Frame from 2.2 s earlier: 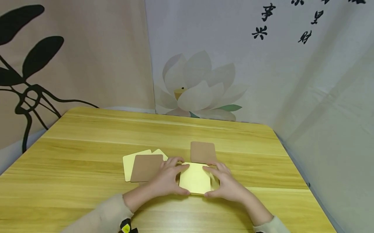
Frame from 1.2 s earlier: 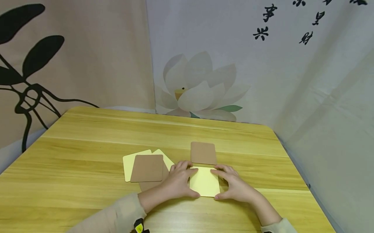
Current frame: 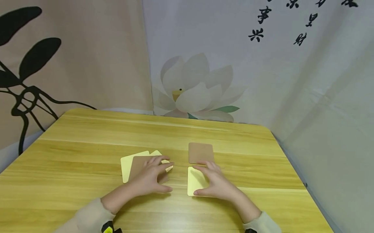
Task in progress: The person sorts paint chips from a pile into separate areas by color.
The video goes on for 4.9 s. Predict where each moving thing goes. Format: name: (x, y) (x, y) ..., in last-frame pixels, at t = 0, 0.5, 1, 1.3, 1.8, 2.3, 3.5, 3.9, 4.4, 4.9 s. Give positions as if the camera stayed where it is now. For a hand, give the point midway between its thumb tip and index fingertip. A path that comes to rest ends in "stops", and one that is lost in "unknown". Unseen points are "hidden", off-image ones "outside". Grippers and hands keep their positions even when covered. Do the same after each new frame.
brown square paint chip: (139, 165) (139, 165) (139, 165) (143, 168) (144, 169) (144, 170) (166, 168) (178, 166) (189, 164) (199, 159)
left hand: (170, 176) (151, 172) (138, 171) (135, 172) (136, 172) (136, 173) (156, 170) (168, 167) (180, 164) (189, 158)
right hand: (189, 179) (169, 178) (155, 174) (152, 173) (151, 173) (151, 173) (170, 171) (181, 169) (193, 167) (202, 161)

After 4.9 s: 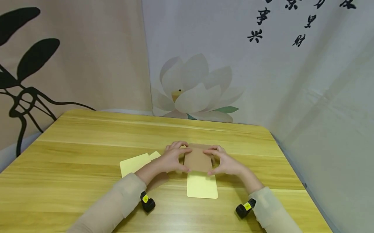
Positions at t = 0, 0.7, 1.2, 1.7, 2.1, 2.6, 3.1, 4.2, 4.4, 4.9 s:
left hand: (189, 159) (193, 154) (193, 155) (190, 153) (189, 155) (174, 156) (156, 160) (127, 173) stops
right hand: (201, 162) (205, 156) (203, 156) (204, 154) (199, 154) (189, 159) (174, 162) (145, 169) (143, 168) (141, 168)

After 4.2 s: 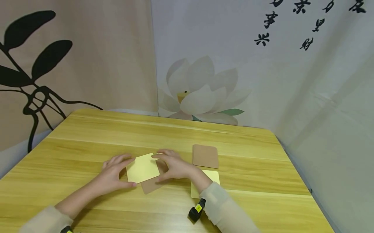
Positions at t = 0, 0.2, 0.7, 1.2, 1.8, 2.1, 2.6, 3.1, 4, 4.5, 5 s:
yellow square paint chip: (143, 168) (142, 168) (144, 169) (143, 170) (151, 168) (159, 169) (172, 169) (188, 174) (205, 181) (209, 183) (208, 184)
left hand: (133, 171) (132, 172) (132, 172) (132, 173) (139, 171) (145, 171) (159, 172) (174, 177) (193, 183) (196, 185) (195, 185)
right hand: (150, 168) (148, 167) (146, 167) (146, 169) (152, 168) (159, 169) (173, 171) (187, 177) (206, 183) (209, 185) (209, 184)

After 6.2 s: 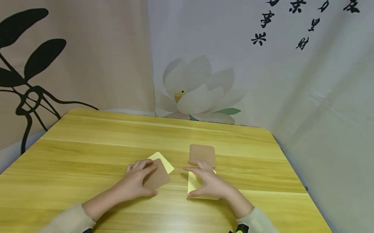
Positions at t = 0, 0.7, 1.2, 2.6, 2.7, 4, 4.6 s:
brown square paint chip: (155, 176) (148, 177) (151, 178) (151, 178) (152, 178) (175, 171) (191, 164)
left hand: (155, 178) (142, 180) (139, 179) (140, 178) (141, 179) (166, 169) (181, 163)
right hand: (182, 181) (161, 178) (155, 174) (154, 175) (154, 175) (178, 168) (193, 163)

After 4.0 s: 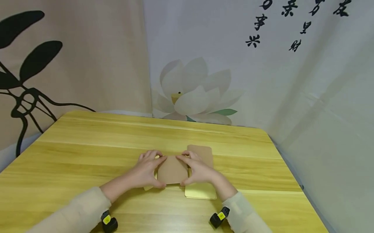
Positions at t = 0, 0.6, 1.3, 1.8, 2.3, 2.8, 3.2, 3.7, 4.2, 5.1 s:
brown square paint chip: (172, 170) (188, 164) (198, 156) stops
yellow square paint chip: (150, 186) (150, 186) (150, 186) (150, 186) (150, 186) (150, 186) (150, 186) (150, 186) (150, 186) (152, 175)
left hand: (164, 170) (179, 163) (189, 155) (191, 156) (190, 156) (188, 155) (183, 155) (173, 160) (159, 167) (145, 176)
right hand: (175, 169) (190, 163) (199, 157) (201, 157) (200, 157) (200, 156) (198, 157) (189, 161) (174, 166) (157, 169)

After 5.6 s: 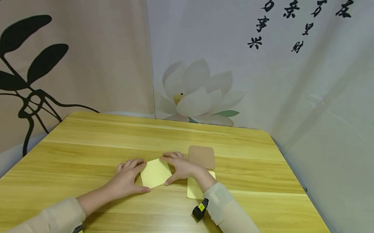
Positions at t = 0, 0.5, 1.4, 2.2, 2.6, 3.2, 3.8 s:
yellow square paint chip: (156, 173) (157, 174) (165, 171) (188, 171) (196, 175) (205, 181) (206, 183)
left hand: (145, 176) (146, 177) (153, 173) (174, 173) (183, 176) (192, 182) (193, 184)
right hand: (158, 170) (158, 171) (165, 170) (187, 173) (196, 176) (204, 182) (204, 184)

